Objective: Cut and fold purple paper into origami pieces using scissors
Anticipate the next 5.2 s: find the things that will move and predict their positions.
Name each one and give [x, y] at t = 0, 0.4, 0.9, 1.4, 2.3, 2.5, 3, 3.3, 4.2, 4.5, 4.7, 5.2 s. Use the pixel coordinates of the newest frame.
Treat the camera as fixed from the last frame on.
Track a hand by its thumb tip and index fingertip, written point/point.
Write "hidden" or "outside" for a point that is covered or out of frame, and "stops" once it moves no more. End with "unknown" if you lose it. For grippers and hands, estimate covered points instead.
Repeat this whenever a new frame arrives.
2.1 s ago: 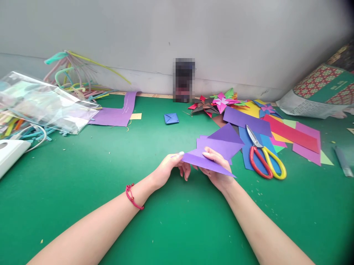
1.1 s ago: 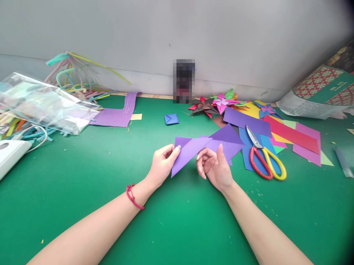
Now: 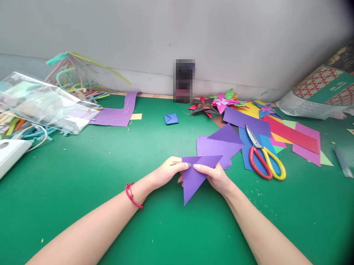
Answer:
folded purple paper triangle: [195, 174] [191, 178] [189, 173] [189, 167] [195, 157] [197, 159] [197, 154] [194, 152] [190, 154] [191, 152] [191, 156] [183, 170]
left hand: [191, 164]/[188, 178] [189, 163]/[196, 172] [191, 160]/[202, 170] [189, 154]/[192, 152] [194, 162]/[201, 157] [195, 163]/[202, 167] [189, 157]/[194, 146] [188, 155]/[190, 141] [184, 153]/[187, 145] [187, 156]/[186, 140] [181, 171]/[190, 161] [172, 183]/[181, 177]
right hand: [195, 166]/[192, 169] [193, 167]/[193, 171] [194, 167]/[194, 170] [194, 161]/[194, 163] [199, 153]/[198, 147] [200, 152]/[196, 152] [205, 149]/[201, 146] [203, 150]/[200, 143] [200, 152]/[201, 140] [204, 152]/[203, 144] [202, 157]/[201, 152] [194, 181]/[189, 178]

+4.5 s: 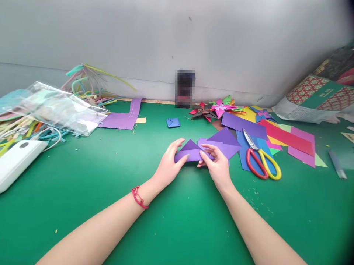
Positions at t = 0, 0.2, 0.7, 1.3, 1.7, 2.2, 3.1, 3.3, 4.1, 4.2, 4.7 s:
folded purple paper triangle: [191, 152] [191, 156] [184, 169] [183, 167] stops
left hand: [187, 156]/[187, 141] [182, 169]/[191, 160] [174, 180]/[182, 175] [172, 179]/[178, 175] [174, 168]/[177, 170] [173, 168]/[173, 171] [186, 192]/[185, 172] [187, 192]/[185, 172] [189, 194]/[188, 173] [190, 194]/[188, 173] [192, 195]/[185, 173]
right hand: [203, 152]/[202, 145] [202, 156]/[201, 153] [194, 179]/[190, 176] [193, 174]/[191, 176] [192, 167]/[192, 170] [192, 167]/[195, 168] [192, 165]/[195, 164] [192, 165]/[194, 166] [191, 167]/[191, 171] stops

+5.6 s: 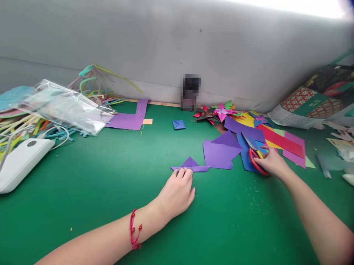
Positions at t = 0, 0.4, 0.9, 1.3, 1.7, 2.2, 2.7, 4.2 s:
folded purple paper triangle: [190, 166] [190, 166] [187, 164] [188, 164] [191, 165] [189, 164] [190, 165] [205, 171]
red and yellow scissors: [256, 155] [254, 158] [208, 153] [209, 154] [225, 155] [211, 150] [225, 157] [220, 159]
left hand: [195, 188]/[193, 174] [195, 189]/[193, 172] [191, 189]/[191, 176] [191, 190]/[192, 173] [191, 190]/[192, 171] [191, 190]/[192, 174] [191, 190]/[192, 173] [189, 175]/[196, 165]
right hand: [253, 157]/[260, 148] [238, 159]/[240, 149] [196, 149]/[197, 146] [196, 154]/[198, 151] [211, 155]/[213, 151] [197, 151]/[200, 148] [211, 154]/[214, 152] [206, 159]/[208, 154]

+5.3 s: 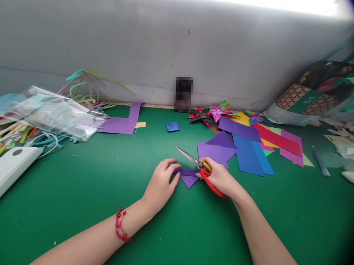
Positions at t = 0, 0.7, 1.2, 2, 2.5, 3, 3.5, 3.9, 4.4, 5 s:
red and yellow scissors: [204, 169] [238, 153] [196, 150] [201, 149] [215, 151] [232, 152] [198, 148] [207, 148] [202, 154] [238, 151]
left hand: [178, 173]/[183, 168] [193, 201]/[188, 174] [192, 200]/[186, 176] [192, 199]/[187, 175] [191, 200]/[186, 176] [192, 200]/[187, 175] [192, 199]/[187, 175] [191, 200]/[187, 175] [192, 200]/[187, 175] [191, 197]/[188, 175]
right hand: [199, 173]/[199, 164] [228, 149]/[226, 148] [186, 145]/[187, 150] [189, 147]/[191, 148] [203, 149]/[204, 149] [222, 149]/[222, 148] [186, 149]/[188, 149] [196, 149]/[198, 147] [191, 153]/[193, 152] [232, 154]/[237, 149]

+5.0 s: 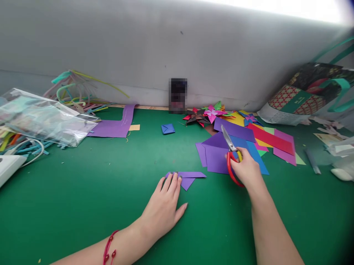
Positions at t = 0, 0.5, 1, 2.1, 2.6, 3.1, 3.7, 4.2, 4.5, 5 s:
folded purple paper triangle: [186, 179] [186, 178] [187, 176] [195, 160] [191, 161] [181, 159] [186, 157] [189, 160] stops
red and yellow scissors: [233, 153] [234, 161] [235, 163] [238, 165] stops
left hand: [187, 202]/[183, 179] [175, 175]/[180, 173] [177, 177]/[181, 172] [183, 168]/[186, 169] [191, 165]/[189, 161] [181, 154]/[180, 155] [184, 158]/[185, 168] [186, 158]/[189, 171] [189, 160]/[190, 177] [183, 156]/[191, 176]
right hand: [228, 156]/[233, 150] [241, 156]/[237, 154] [245, 157]/[245, 156] [206, 157]/[196, 159] [192, 164]/[190, 159] [185, 172]/[185, 169] [191, 162]/[189, 170] [190, 163]/[189, 172] [192, 161]/[190, 171] [195, 159]/[190, 172]

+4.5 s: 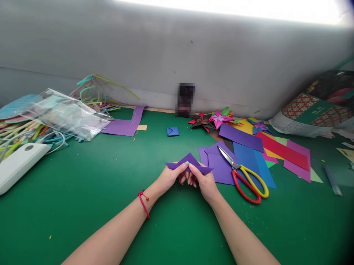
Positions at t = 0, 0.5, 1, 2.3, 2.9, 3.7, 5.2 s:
folded purple paper triangle: [189, 162] [188, 164] [188, 163] [187, 159] [187, 155] [188, 156] [185, 160]
left hand: [188, 163]/[188, 180] [183, 159]/[190, 179] [189, 166]/[189, 180] [174, 154]/[186, 171] [174, 151]/[185, 167] [182, 159]/[184, 159] [188, 164]/[187, 161]
right hand: [191, 164]/[189, 174] [195, 162]/[189, 176] [193, 164]/[189, 175] [198, 160]/[196, 169] [197, 160]/[196, 167] [200, 160]/[199, 161] [195, 166]/[191, 161]

